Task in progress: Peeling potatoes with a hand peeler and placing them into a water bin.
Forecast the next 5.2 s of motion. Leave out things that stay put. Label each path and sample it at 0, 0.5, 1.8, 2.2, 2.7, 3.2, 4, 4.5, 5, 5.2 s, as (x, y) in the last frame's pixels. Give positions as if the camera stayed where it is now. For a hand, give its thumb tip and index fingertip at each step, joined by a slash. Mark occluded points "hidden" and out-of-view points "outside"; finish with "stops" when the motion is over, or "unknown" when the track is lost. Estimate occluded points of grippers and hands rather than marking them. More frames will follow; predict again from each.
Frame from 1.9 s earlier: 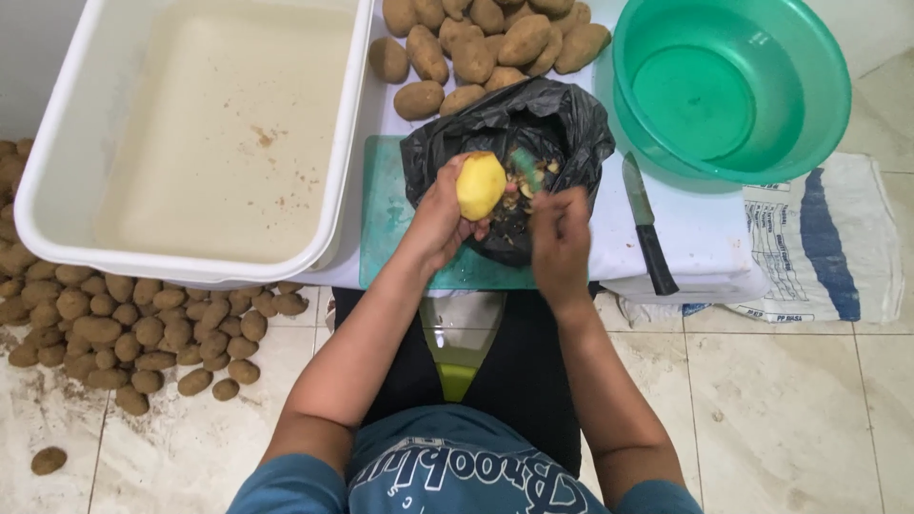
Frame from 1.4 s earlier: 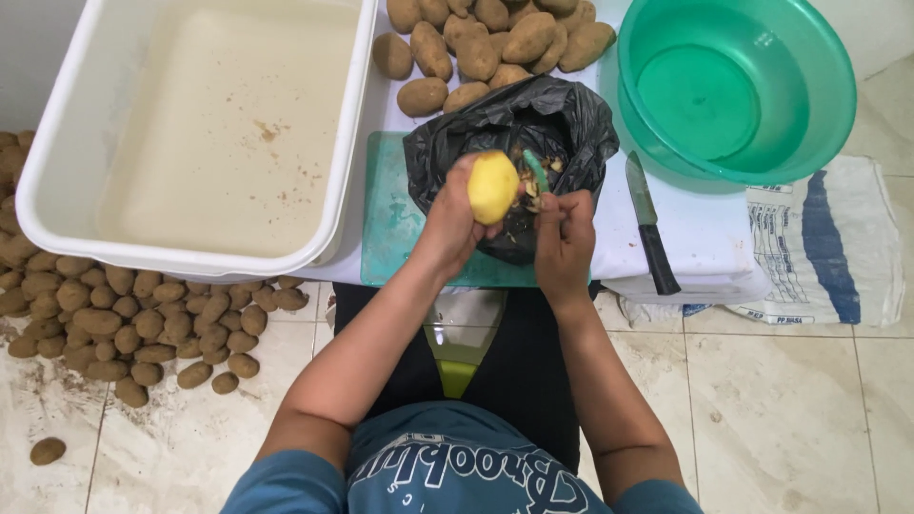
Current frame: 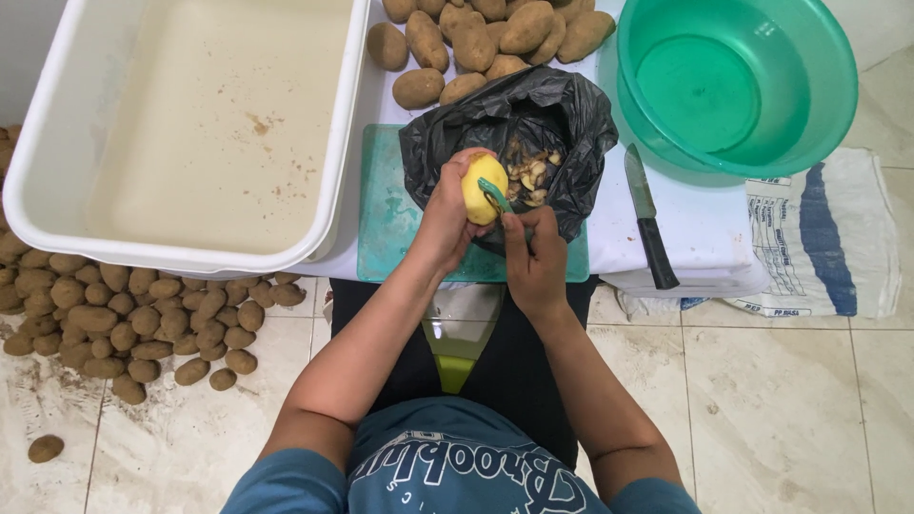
peeled yellow potato: (484, 187) (484, 185) (500, 160) (501, 146) (481, 140) (470, 142) (465, 151) (467, 159) (476, 181) (478, 190)
green hand peeler: (497, 198) (524, 182) (533, 145) (547, 155) (552, 140) (531, 162) (545, 174) (541, 177) (520, 170) (532, 174)
left hand: (461, 158)/(492, 155) (463, 151)/(499, 148) (491, 116)/(507, 153) (480, 119)/(507, 153) (458, 110)/(481, 132) (446, 114)/(468, 120) (442, 118)/(468, 119) (443, 126)/(471, 121) (466, 153)/(478, 138) (487, 203)/(472, 154)
right hand: (514, 217)/(513, 233) (540, 206)/(534, 222) (548, 164)/(542, 183) (527, 169)/(553, 169) (521, 156)/(559, 148) (516, 177)/(537, 153) (529, 206)/(557, 159) (524, 189)/(542, 173) (539, 193)/(530, 189) (549, 198)/(539, 191)

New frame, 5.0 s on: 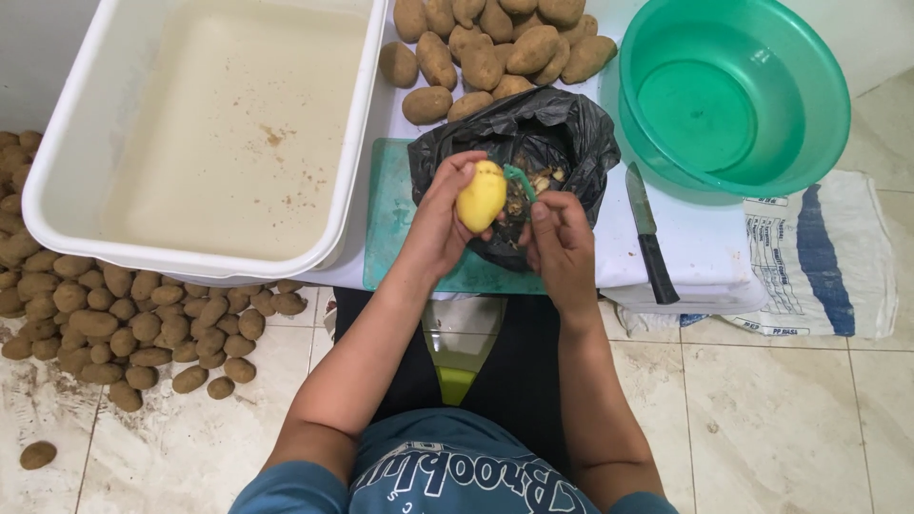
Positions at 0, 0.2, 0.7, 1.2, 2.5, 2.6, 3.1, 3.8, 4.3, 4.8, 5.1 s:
peeled yellow potato: (481, 196) (483, 204) (476, 217) (489, 219) (500, 193) (502, 187) (505, 200) (496, 191) (500, 192) (502, 190) (499, 183)
green hand peeler: (524, 186) (536, 190) (512, 215) (520, 204) (517, 193) (517, 188) (571, 152) (516, 189) (515, 192) (561, 163) (549, 148)
left hand: (472, 168)/(484, 155) (492, 216)/(478, 169) (496, 242)/(477, 190) (507, 241)/(490, 195) (511, 213)/(507, 155) (509, 208)/(506, 150) (513, 226)/(512, 166) (512, 217)/(507, 154) (514, 221)/(506, 162) (511, 219)/(502, 161) (513, 202)/(499, 148)
right hand: (542, 209)/(534, 204) (552, 213)/(543, 207) (532, 242)/(528, 227) (522, 223)/(517, 199) (531, 212)/(527, 211) (533, 209)/(527, 208) (578, 175)/(569, 181) (528, 212)/(524, 213) (529, 216)/(524, 217) (574, 185)/(558, 194) (560, 167)/(552, 174)

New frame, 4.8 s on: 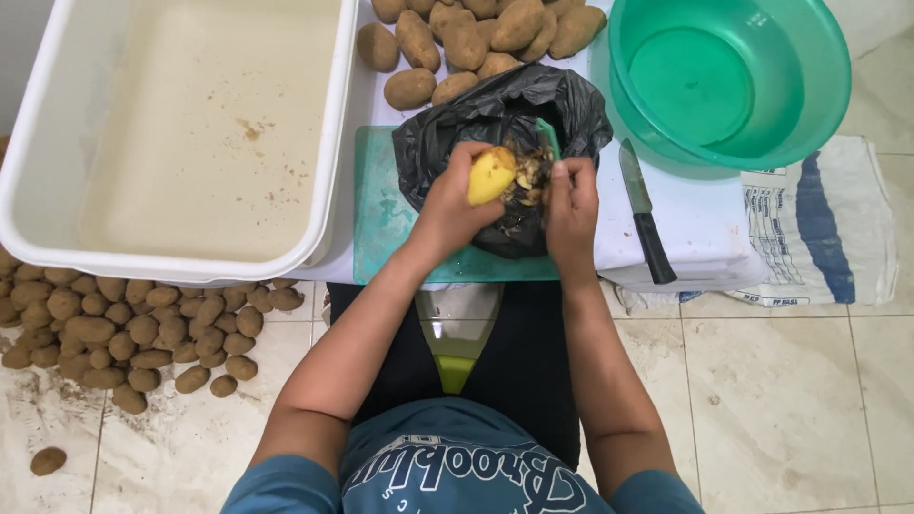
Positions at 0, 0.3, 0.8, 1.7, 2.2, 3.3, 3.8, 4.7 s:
green hand peeler: (551, 143) (538, 128) (492, 187) (511, 171) (533, 160) (517, 162) (507, 175) (535, 158)
right hand: (565, 165)/(550, 176) (550, 147)/(542, 155) (504, 199)/(502, 199) (529, 189)/(523, 195) (549, 182)/(538, 194) (531, 181)/(526, 191) (522, 189)/(520, 196) (552, 184)/(539, 193)

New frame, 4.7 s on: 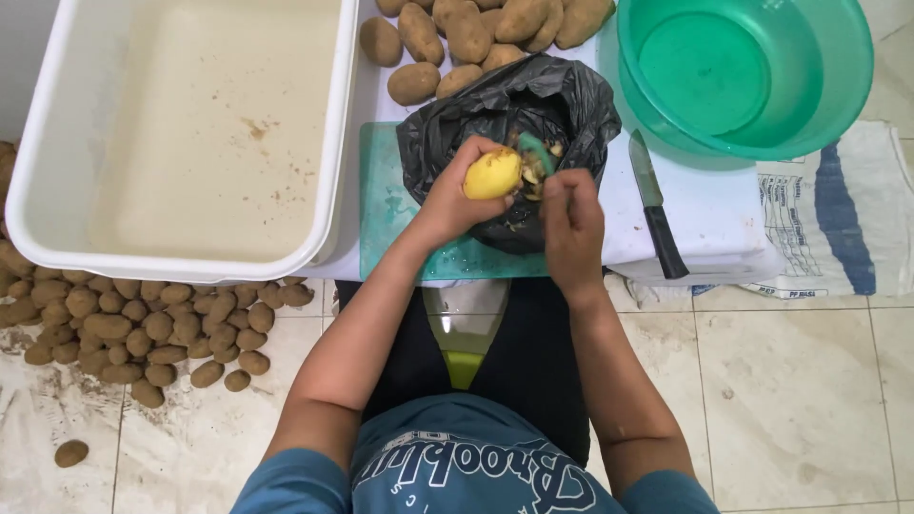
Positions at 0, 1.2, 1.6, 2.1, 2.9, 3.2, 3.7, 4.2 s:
peeled yellow potato: (493, 174) (475, 175) (450, 171) (444, 170) (467, 178) (479, 163) (502, 179) (510, 189)
green hand peeler: (541, 154) (549, 144) (625, 167) (520, 172) (515, 164) (528, 148) stops
left hand: (517, 202)/(504, 149) (500, 199)/(489, 147) (477, 190)/(453, 140) (472, 188)/(443, 145) (487, 184)/(475, 128) (499, 141)/(492, 131) (530, 188)/(512, 119) (541, 198)/(530, 155)
right hand: (559, 180)/(546, 189) (565, 167)/(552, 177) (566, 189)/(565, 177) (536, 183)/(521, 183) (529, 180)/(518, 174) (545, 174)/(537, 165) stops

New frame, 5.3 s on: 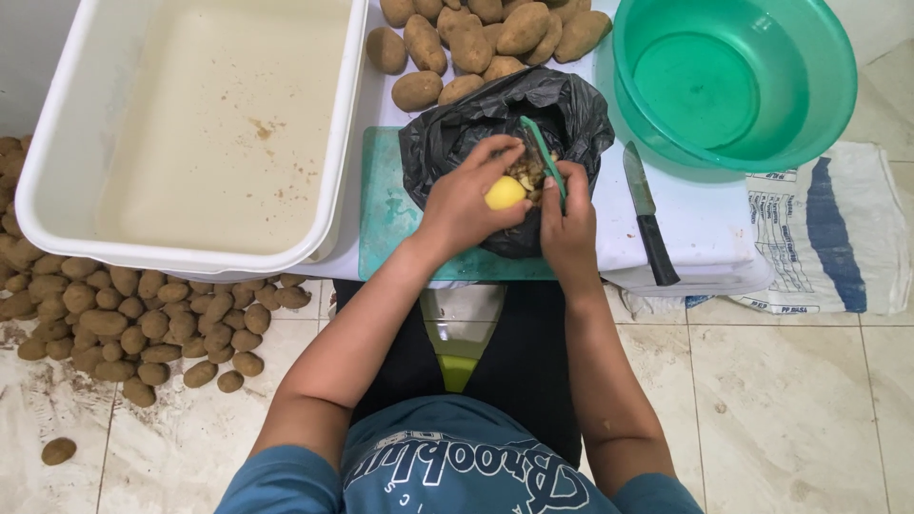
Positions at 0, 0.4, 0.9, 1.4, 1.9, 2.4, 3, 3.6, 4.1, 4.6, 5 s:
peeled yellow potato: (504, 194) (485, 211) (485, 216) (488, 220) (480, 178) (523, 108) (567, 109) (534, 193) (479, 194) (193, 158) (214, 170)
green hand peeler: (543, 153) (550, 150) (551, 131) (529, 151) (536, 154) (557, 78) (599, 98) (565, 163) (513, 154) (233, 129) (268, 176)
left hand: (532, 208)/(523, 150) (497, 235)/(515, 170) (507, 222)/(487, 124) (519, 239)/(490, 121) (484, 153)/(478, 139) (556, 227)/(559, 211) (563, 273)/(571, 284) (522, 226)/(512, 166) (485, 212)/(468, 167) (205, 162)/(188, 155) (230, 190)/(208, 163)
right hand: (558, 181)/(548, 171) (565, 178)/(557, 169) (553, 166)/(553, 150) (537, 188)/(534, 169) (524, 182)/(535, 166) (541, 86)/(545, 103) (589, 89)/(585, 96) (526, 190)/(566, 167) (514, 181)/(525, 159) (257, 139)/(257, 124) (292, 187)/(264, 150)

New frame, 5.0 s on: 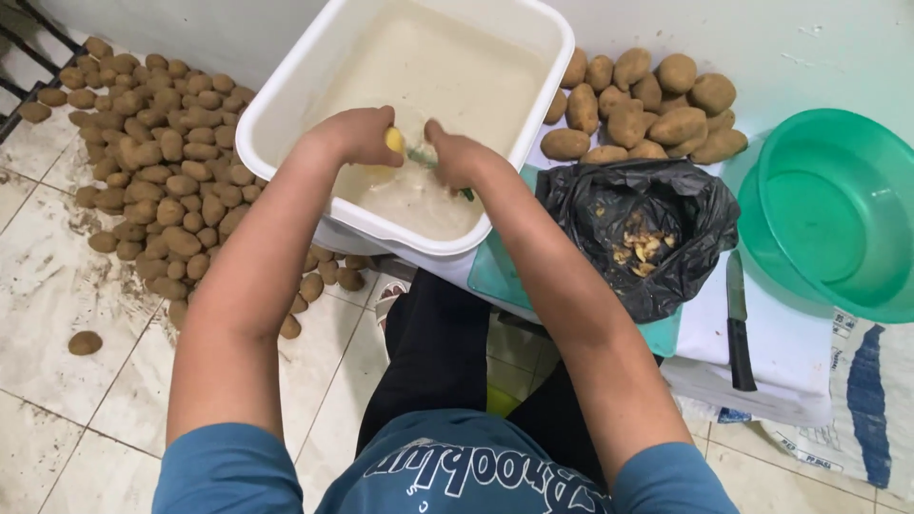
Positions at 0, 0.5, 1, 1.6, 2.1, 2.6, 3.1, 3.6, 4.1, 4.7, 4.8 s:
peeled yellow potato: (391, 141) (395, 106) (410, 108) (526, 118) (604, 165) (657, 224) (655, 209) (624, 219) (619, 230) stops
green hand peeler: (427, 161) (444, 83) (473, 81) (562, 99) (609, 117) (675, 190) (700, 232) (675, 221) (643, 237) (640, 238) (635, 239)
left hand: (399, 162)/(385, 134) (404, 110)/(396, 86) (420, 118)/(403, 96) (537, 98)/(511, 106) (560, 154)/(558, 111) (669, 250)/(657, 212) (669, 231)/(655, 185) (637, 240)/(622, 195) (615, 216)/(631, 202) (612, 208)/(628, 206) (608, 207)/(624, 206)
right hand: (445, 178)/(431, 139) (453, 95)/(460, 75) (482, 97)/(485, 88) (526, 117)/(554, 98) (632, 160)/(594, 145) (687, 225)/(658, 211) (693, 249)/(707, 240) (679, 245)/(683, 236) (652, 250)/(650, 242) (651, 255)/(645, 252) (644, 256)/(638, 253)

